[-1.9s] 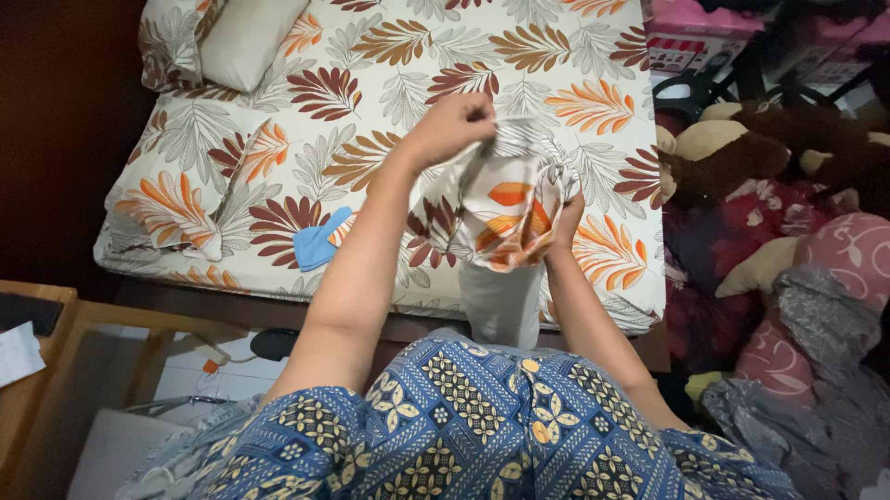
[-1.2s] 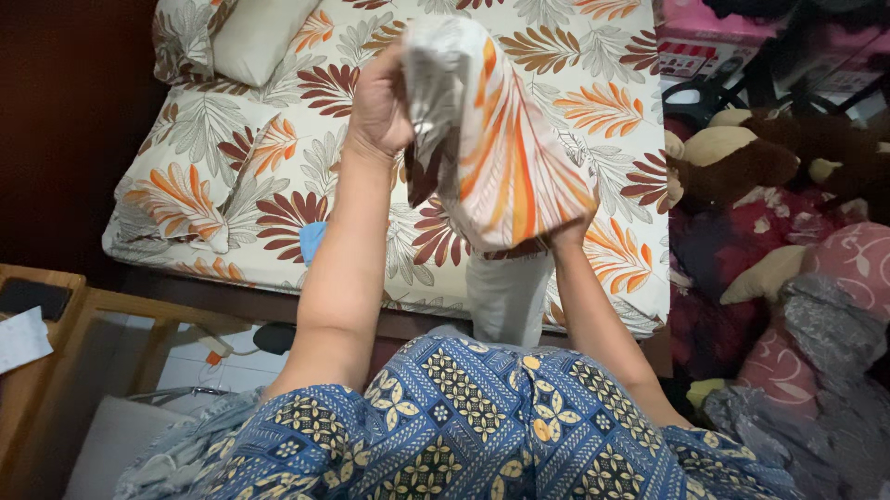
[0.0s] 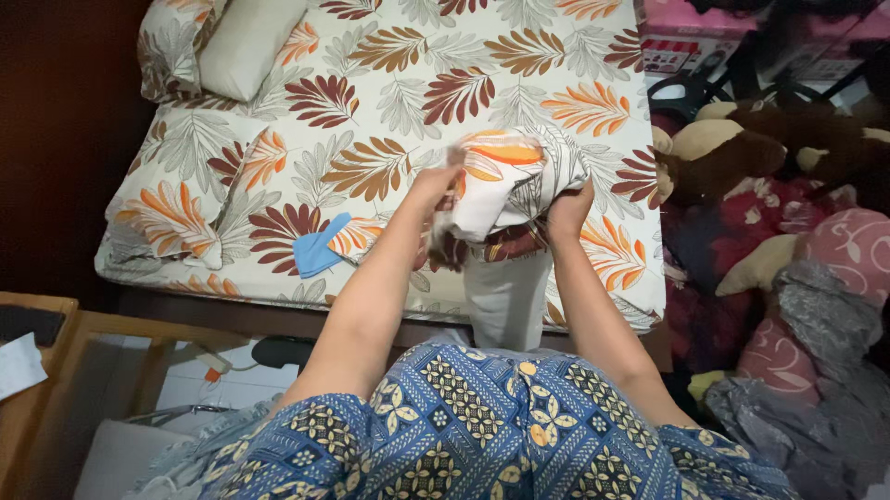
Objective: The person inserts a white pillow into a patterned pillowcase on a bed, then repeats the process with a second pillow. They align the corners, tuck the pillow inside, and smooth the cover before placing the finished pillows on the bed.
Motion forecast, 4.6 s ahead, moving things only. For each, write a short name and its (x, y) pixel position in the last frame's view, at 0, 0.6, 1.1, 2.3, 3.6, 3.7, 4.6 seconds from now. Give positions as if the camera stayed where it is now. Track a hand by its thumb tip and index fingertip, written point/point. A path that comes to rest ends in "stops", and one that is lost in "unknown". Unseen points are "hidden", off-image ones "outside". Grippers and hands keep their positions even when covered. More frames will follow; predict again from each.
white bolster pillow: (505, 294) (499, 284) (467, 211) (466, 200) (450, 255) (456, 248) (471, 298)
leaf-patterned bolster pillowcase: (508, 192) (482, 164) (491, 68) (480, 51) (473, 130) (459, 152) (476, 210)
left hand: (461, 163)/(463, 176) (506, 245)/(483, 198) (457, 119)/(444, 118) (448, 109)/(448, 108) (448, 213)/(443, 212) (436, 187)/(432, 184) (440, 238)/(443, 225)
right hand: (563, 174)/(563, 157) (543, 153)/(538, 127) (559, 56)/(565, 42) (528, 157)/(532, 157) (502, 172)/(520, 156) (531, 163)/(547, 153) (520, 222)/(521, 227)

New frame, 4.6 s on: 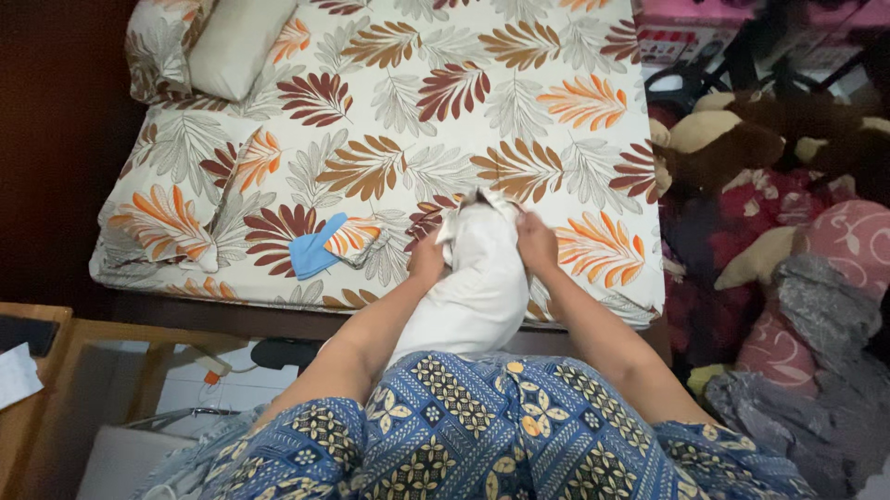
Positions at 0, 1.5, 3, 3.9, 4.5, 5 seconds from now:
white bolster pillow: (473, 292) (457, 315) (434, 248) (394, 63) (416, 111) (453, 112)
leaf-patterned bolster pillowcase: (476, 203) (472, 251) (534, 236) (462, 200) (456, 247) (465, 247)
left hand: (440, 233)/(442, 219) (435, 301)/(430, 314) (458, 246)/(467, 249) (403, 61)/(410, 51) (413, 127)/(416, 114) (431, 149)/(442, 137)
right hand: (520, 214)/(522, 219) (518, 273)/(521, 271) (534, 222)/(537, 230) (529, 79)/(526, 92) (533, 133)/(528, 143) (518, 135)/(512, 121)

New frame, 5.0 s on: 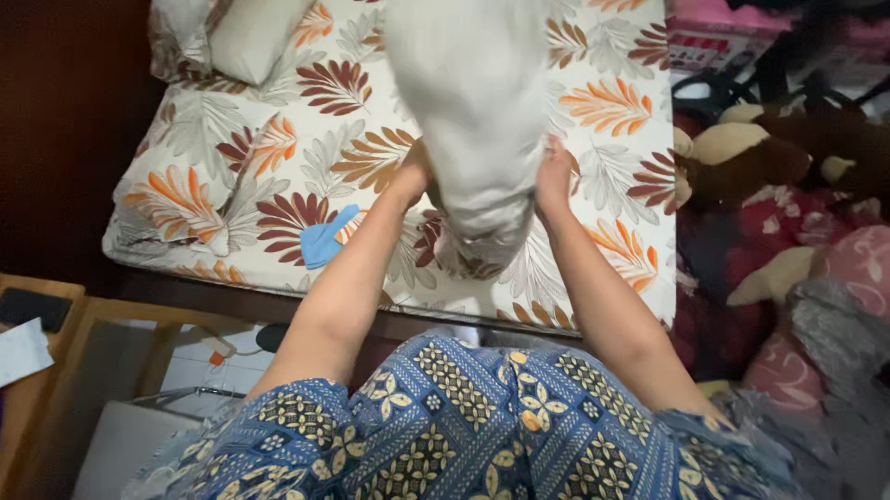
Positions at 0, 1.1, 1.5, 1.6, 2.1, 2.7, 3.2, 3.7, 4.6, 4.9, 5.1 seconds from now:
white bolster pillow: (473, 118) (515, 252) (519, 267) (523, 266) (495, 225) (513, 112) (518, 86) (523, 127) (535, 77) (521, 84) (508, 112)
leaf-patterned bolster pillowcase: (476, 253) (449, 182) (457, 215) (452, 214) (466, 306) (490, 251) (477, 199) (474, 230) (486, 213) (479, 188) (488, 181)
left hand: (449, 153)/(460, 142) (444, 147)/(450, 141) (438, 201)/(443, 213) (436, 202)/(448, 223) (484, 192)/(493, 193) (433, 137)/(447, 142) (410, 49)/(419, 75) (442, 100)/(449, 107) (433, 55)/(441, 73) (430, 62)/(441, 75) (420, 73)/(430, 78)
right hand: (537, 145)/(531, 130) (570, 163)/(561, 170) (548, 246)/(537, 253) (543, 251)/(529, 257) (566, 196)/(546, 191) (584, 133)/(573, 131) (602, 83)/(582, 89) (581, 106)/(579, 90) (623, 86)/(604, 75) (616, 74)/(601, 101) (607, 89)/(593, 111)

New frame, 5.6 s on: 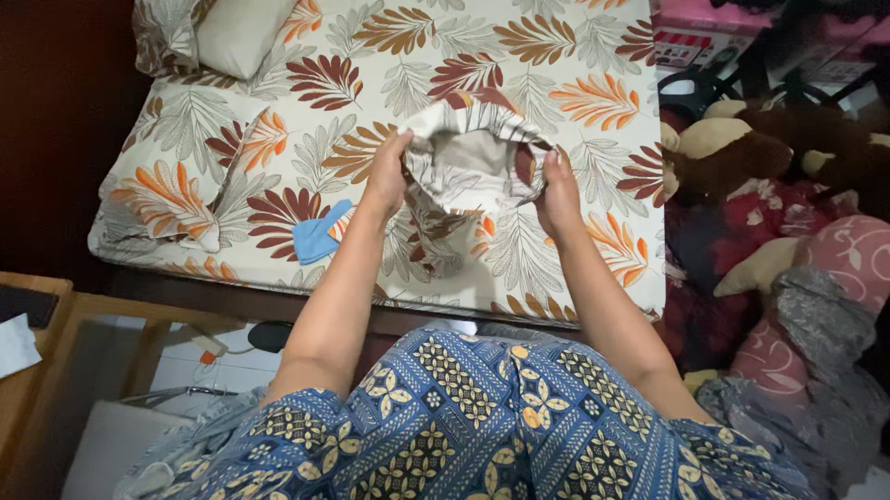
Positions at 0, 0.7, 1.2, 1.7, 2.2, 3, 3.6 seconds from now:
white bolster pillow: (473, 156) (471, 191) (489, 163) (493, 158) (498, 163) (489, 164) (491, 180)
leaf-patterned bolster pillowcase: (466, 201) (458, 222) (468, 211) (472, 206) (471, 205) (472, 208) (464, 212)
right hand: (555, 151)/(539, 140) (516, 174)/(518, 154) (553, 131)/(553, 117) (558, 116)/(554, 123) (559, 140)/(560, 135) (568, 150)/(569, 118) (525, 132)/(528, 124)

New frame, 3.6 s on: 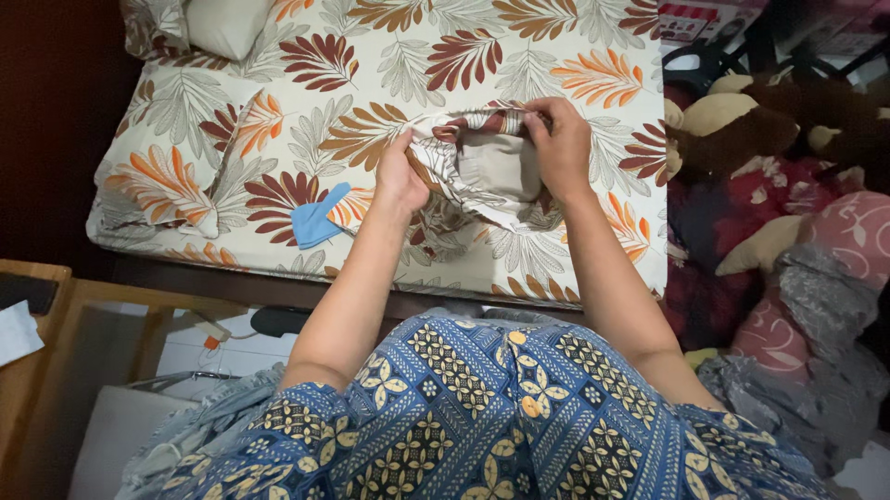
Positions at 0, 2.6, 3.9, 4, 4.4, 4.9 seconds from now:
leaf-patterned bolster pillowcase: (466, 197) (486, 191) (466, 205) stops
left hand: (408, 130)/(429, 124) (491, 157)/(488, 149) (483, 143)/(458, 173) (477, 144)/(449, 179) (470, 152)/(470, 161) (461, 122)/(475, 126)
right hand: (529, 113)/(532, 105) outside (489, 157)/(485, 159) (489, 158)/(485, 158) (496, 150)/(495, 157) (513, 132)/(508, 137)

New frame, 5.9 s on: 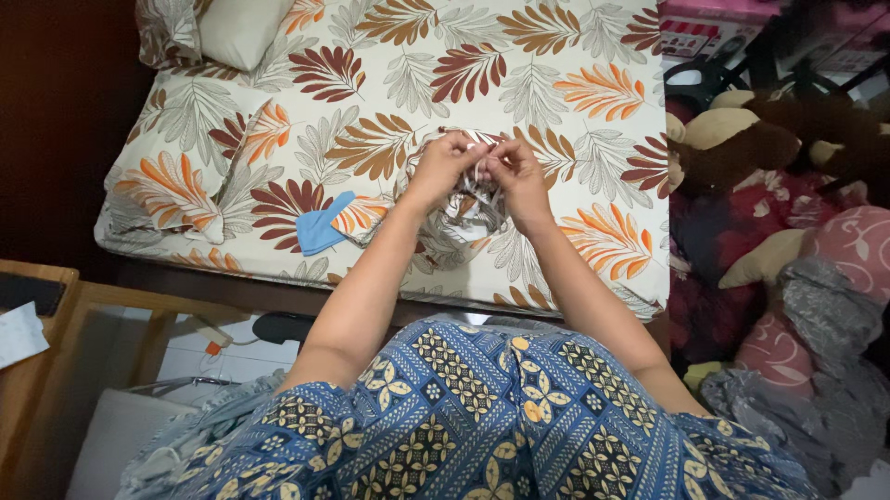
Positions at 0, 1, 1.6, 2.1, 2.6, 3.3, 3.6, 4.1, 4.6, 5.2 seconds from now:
left hand: (482, 148)/(478, 156) (478, 160)/(471, 154) (466, 159)/(464, 162) (470, 162)/(467, 166) (501, 153)/(504, 155) (493, 136)/(484, 143) (495, 138)/(486, 147) (497, 140)/(490, 143) (496, 160)/(487, 140) (494, 168)/(491, 158)
right hand: (488, 162)/(494, 158) (491, 156)/(489, 156) (524, 148)/(532, 141) (539, 147)/(545, 142) (509, 130)/(522, 120) (502, 159)/(498, 154) (496, 161)/(497, 158) (494, 166)/(496, 162) (501, 160)/(499, 157) (508, 158)/(502, 160)

